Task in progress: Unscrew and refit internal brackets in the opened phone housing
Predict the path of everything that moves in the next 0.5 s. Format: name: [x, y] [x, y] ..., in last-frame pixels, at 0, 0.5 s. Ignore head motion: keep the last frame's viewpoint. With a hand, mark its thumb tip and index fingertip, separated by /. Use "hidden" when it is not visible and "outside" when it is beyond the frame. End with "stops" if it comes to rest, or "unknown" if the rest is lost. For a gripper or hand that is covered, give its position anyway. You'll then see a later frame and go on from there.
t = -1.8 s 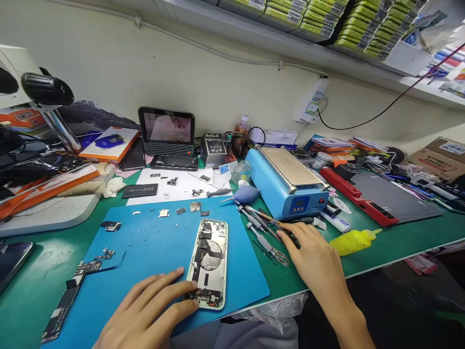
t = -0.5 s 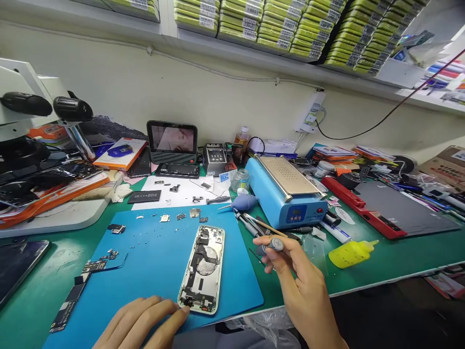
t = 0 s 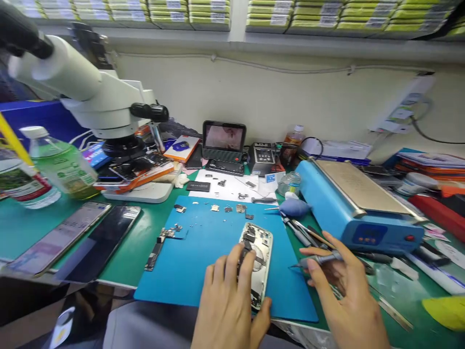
gray precision screwdriver: [320, 260] [285, 238]
opened white phone housing: [254, 264] [239, 262]
left hand: [256, 289]/[255, 253] [211, 291]/[230, 246]
right hand: [312, 259]/[326, 232] [284, 235]/[291, 217]

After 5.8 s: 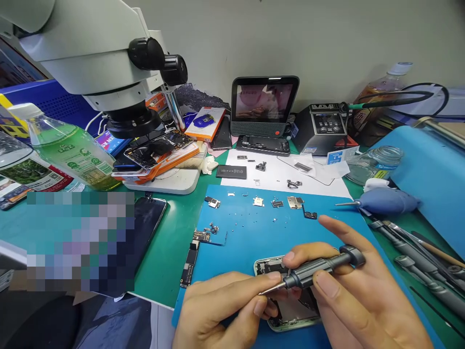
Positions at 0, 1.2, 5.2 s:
left hand: [266, 300]/[281, 278] [250, 295]/[260, 280] [244, 307]/[263, 286]

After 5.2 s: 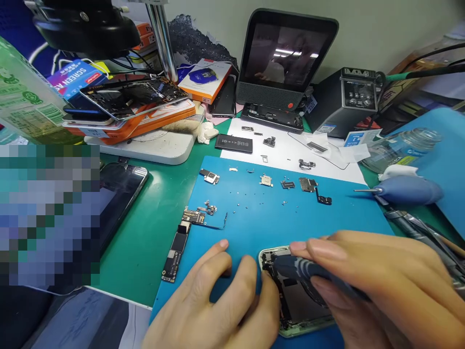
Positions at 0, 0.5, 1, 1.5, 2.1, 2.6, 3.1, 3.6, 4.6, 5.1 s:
gray precision screwdriver: hidden [327, 273] [344, 238] [318, 233] [377, 260] [355, 261] [343, 265] [348, 285] [322, 275] [315, 258]
opened white phone housing: [309, 289] [310, 290] [318, 284] [319, 277] stops
left hand: [249, 306]/[270, 279] [244, 323]/[270, 313] [300, 325]/[284, 311] [290, 326]/[286, 308] [280, 283]/[303, 267] [280, 292]/[306, 276] [287, 304]/[294, 278] [237, 270]/[247, 291] [241, 271]/[248, 292] [113, 316]/[131, 312]

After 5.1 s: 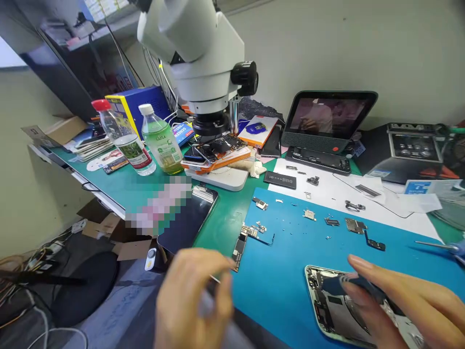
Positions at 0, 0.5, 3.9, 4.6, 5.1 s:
gray precision screwdriver: [352, 285] [373, 298] hidden [326, 246] [400, 269]
left hand: [219, 272]/[230, 270] [207, 215]/[198, 199] [289, 274]/[302, 295] [286, 278]/[299, 298] [316, 282]/[307, 259]
right hand: [351, 282]/[357, 260] [372, 303]/[378, 271] unknown

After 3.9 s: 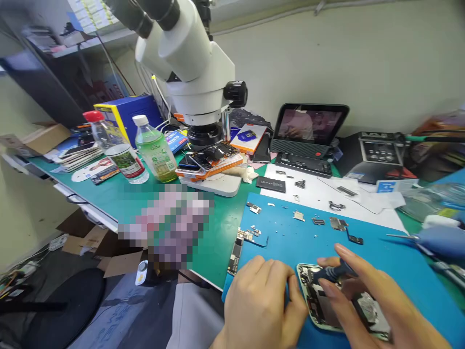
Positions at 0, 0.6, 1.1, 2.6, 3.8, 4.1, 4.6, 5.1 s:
gray precision screwdriver: hidden [313, 244] [373, 259] [333, 260] [386, 300] [370, 300] [349, 294] [337, 287]
left hand: [282, 272]/[295, 290] [280, 277]/[292, 294] [306, 277]/[297, 257] [303, 279]/[306, 272] [285, 275]/[303, 277] [279, 275]/[292, 296] [280, 279]/[291, 300] [281, 276]/[293, 297]

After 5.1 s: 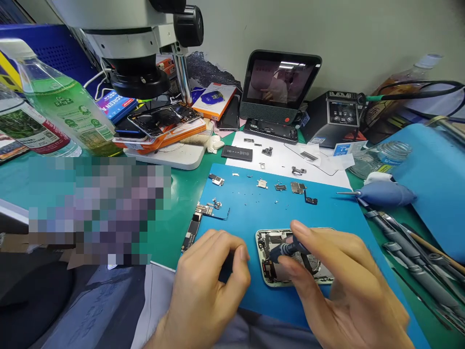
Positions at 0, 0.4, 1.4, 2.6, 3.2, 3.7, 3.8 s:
gray precision screwdriver: [288, 249] [293, 257] [299, 266] [305, 272] [297, 262] [338, 251] [332, 230]
left hand: [236, 244]/[247, 263] [238, 249]/[251, 267] [161, 193]/[129, 183] [153, 189]/[126, 176] [252, 244]/[266, 244] [248, 240]/[258, 243] [247, 239]/[257, 246]
right hand: [289, 254]/[306, 228] [293, 253]/[299, 236] [311, 265]/[310, 251] [309, 264]/[314, 252] [308, 261]/[315, 251] [306, 247]/[346, 223] [305, 234]/[348, 203]

